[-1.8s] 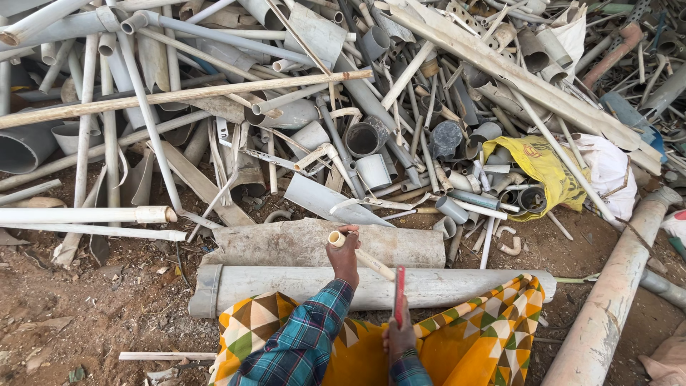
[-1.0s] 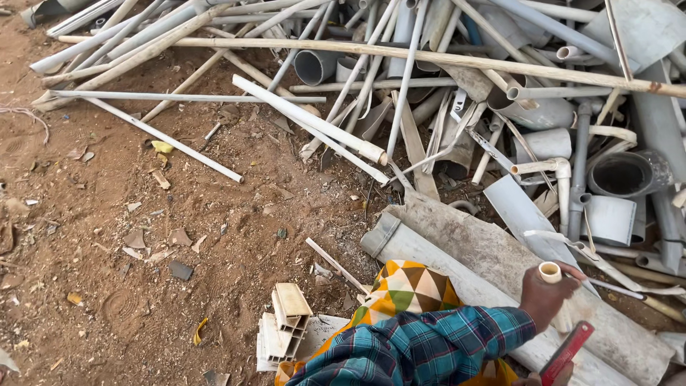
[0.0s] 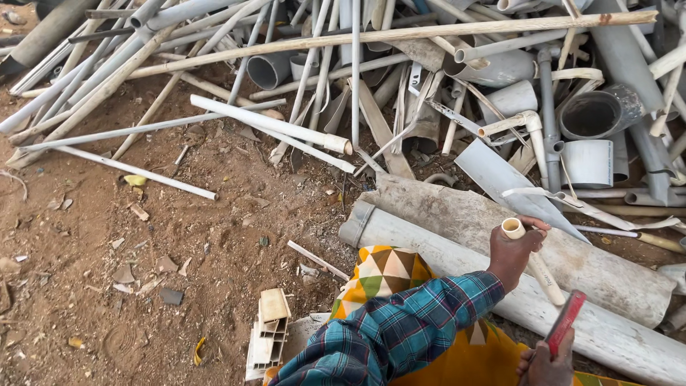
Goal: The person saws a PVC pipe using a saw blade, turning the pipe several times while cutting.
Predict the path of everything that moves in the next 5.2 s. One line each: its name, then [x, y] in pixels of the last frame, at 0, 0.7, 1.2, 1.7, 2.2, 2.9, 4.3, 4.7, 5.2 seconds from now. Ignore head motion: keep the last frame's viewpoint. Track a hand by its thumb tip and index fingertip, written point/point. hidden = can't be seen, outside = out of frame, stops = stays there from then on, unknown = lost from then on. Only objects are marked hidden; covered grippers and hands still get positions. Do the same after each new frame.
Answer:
short cream PVC pipe: [537, 266] [539, 274] [527, 272] [533, 271] [524, 258] [528, 261] [527, 257] stops
red saw blade: [562, 328] [554, 315] [551, 335] [557, 345] [549, 323] [538, 311] [547, 322] [537, 313] [550, 327]
left hand: [544, 235]/[546, 230] [548, 246]/[550, 241] [526, 239]/[529, 234] [528, 235]/[530, 231] [525, 232]/[528, 227] [526, 234]/[531, 229] [525, 232]/[531, 220] [523, 230]/[526, 219] [519, 229]/[522, 223]
right hand: [540, 343]/[570, 326] [530, 338]/[563, 324] [532, 347]/[561, 333] [537, 355]/[564, 342] [535, 347]/[564, 329] [519, 336]/[550, 319] [529, 337]/[560, 325] [519, 336]/[550, 318] [530, 346]/[561, 330]

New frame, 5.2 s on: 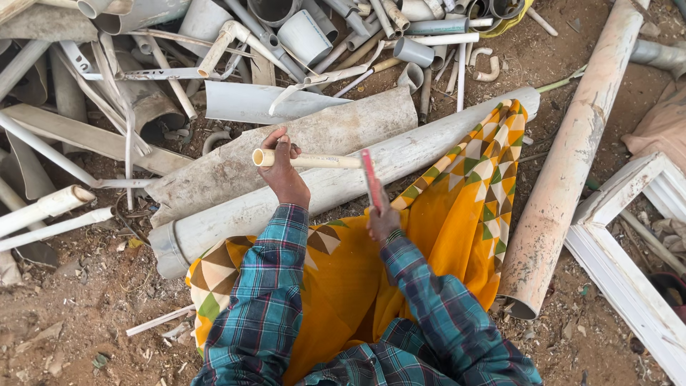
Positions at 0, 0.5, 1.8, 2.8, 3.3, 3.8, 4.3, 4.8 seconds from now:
red saw blade: [372, 181] [377, 186] [358, 187] [376, 191] [375, 185] [374, 188] [367, 191] [357, 192]
left hand: [287, 139]/[286, 132] [289, 141]/[287, 134] [290, 143]/[287, 137] [280, 142]/[276, 138] stops
right hand: [372, 205]/[379, 176] [377, 211]/[387, 185] [360, 213]/[367, 183] [372, 215]/[381, 188] [372, 209]/[382, 184] [373, 213]/[383, 188] [362, 213]/[372, 187] [358, 208]/[367, 187]

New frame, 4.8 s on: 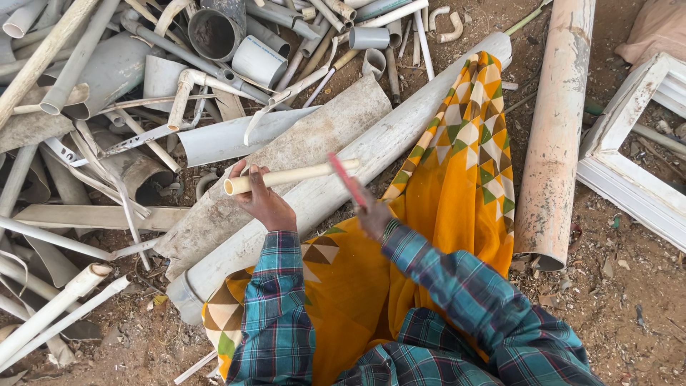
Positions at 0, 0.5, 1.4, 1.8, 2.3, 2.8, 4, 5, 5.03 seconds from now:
red saw blade: [348, 183] [326, 185] [335, 186] [352, 185] [320, 192] [316, 191] [368, 179] [347, 181] [334, 184]
left hand: [253, 168]/[242, 164] [259, 174]/[249, 170] [263, 172]/[254, 165] [259, 174]/[251, 168] [244, 176]/[239, 176] [249, 172]/[242, 173] [263, 171]/[260, 166] stops
right hand: [355, 199]/[358, 175] [341, 207]/[339, 170] [349, 214]/[346, 181] [358, 202]/[360, 176] [335, 214]/[327, 184] [337, 220]/[333, 187] [373, 197]/[374, 174] [357, 205]/[354, 175] [350, 208]/[346, 176]

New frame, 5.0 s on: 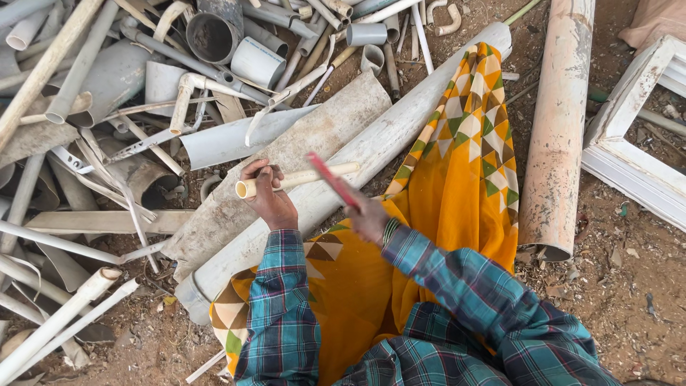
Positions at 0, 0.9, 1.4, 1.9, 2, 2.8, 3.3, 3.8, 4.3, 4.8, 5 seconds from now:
short cream PVC pipe: [298, 178] [293, 181] [289, 176] [290, 173] [291, 174] [294, 173] [295, 175] [298, 175] [310, 179] stops
red saw blade: [334, 182] [350, 181] [318, 191] [312, 188] [332, 184] [310, 185] [308, 187] [316, 184] [346, 178] [376, 175] [369, 178]
left hand: [266, 169]/[262, 163] [249, 170]/[242, 170] [249, 172]/[241, 173] [251, 168]/[247, 172] [248, 170]/[243, 173] [245, 167]/[251, 177] [244, 167]/[253, 180] [249, 167]/[258, 181] [268, 164]/[273, 176] [279, 149]/[283, 164] [282, 150]/[286, 163]
right hand: [351, 206]/[347, 174] [356, 204]/[358, 177] [329, 215]/[330, 186] [335, 216]/[333, 184] [342, 212]/[343, 180] [332, 209]/[328, 174] [328, 217]/[324, 184] [337, 213]/[334, 180] [351, 205]/[351, 175] [381, 200]/[381, 170] [380, 202]/[378, 171]

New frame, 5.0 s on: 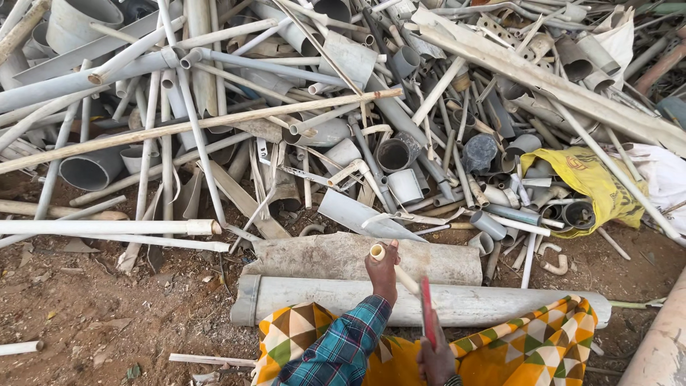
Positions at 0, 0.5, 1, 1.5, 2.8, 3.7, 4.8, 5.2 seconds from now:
short cream PVC pipe: [402, 276] [403, 277] [403, 278] [405, 278] [402, 283] [398, 299] [382, 273] [381, 270]
red saw blade: [428, 313] [418, 309] [416, 307] [420, 304] [419, 306] [418, 317] [404, 300] [396, 298]
left hand: [396, 242]/[390, 251] [395, 243]/[390, 254] [401, 246]/[396, 257] [406, 248]/[401, 262] [402, 263]/[399, 268] [391, 292]/[391, 290] [366, 254]/[356, 253] [362, 254]/[352, 253]
right hand: [424, 339]/[437, 314] [416, 340]/[430, 315] [415, 343]/[429, 314] [423, 340]/[436, 310] [416, 334]/[427, 309] [421, 350]/[429, 324] [398, 329]/[413, 302] [397, 328]/[412, 300]

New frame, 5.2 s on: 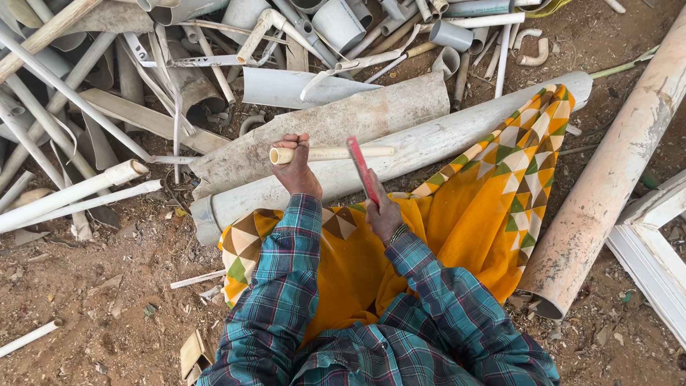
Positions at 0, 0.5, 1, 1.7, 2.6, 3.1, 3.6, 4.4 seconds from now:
short cream PVC pipe: [331, 153] [333, 157] [334, 159] [333, 159] [339, 163] [347, 163] [350, 167] [353, 164]
red saw blade: [363, 173] [388, 171] [389, 172] [382, 175] [395, 177] [402, 176] [398, 171] [410, 175]
left hand: [305, 144]/[293, 147] [302, 145]/[289, 147] [306, 147]/[293, 148] [302, 148]/[290, 148] [307, 141]/[307, 138] [318, 143]/[318, 140] [325, 147]/[324, 144] [322, 143]/[319, 139]
right hand: [372, 200]/[379, 169] [384, 196]/[393, 168] [391, 196]/[400, 171] [383, 200]/[392, 169] [392, 201]/[401, 173] [397, 194]/[407, 172] [396, 191]/[403, 168] [405, 198]/[411, 176]

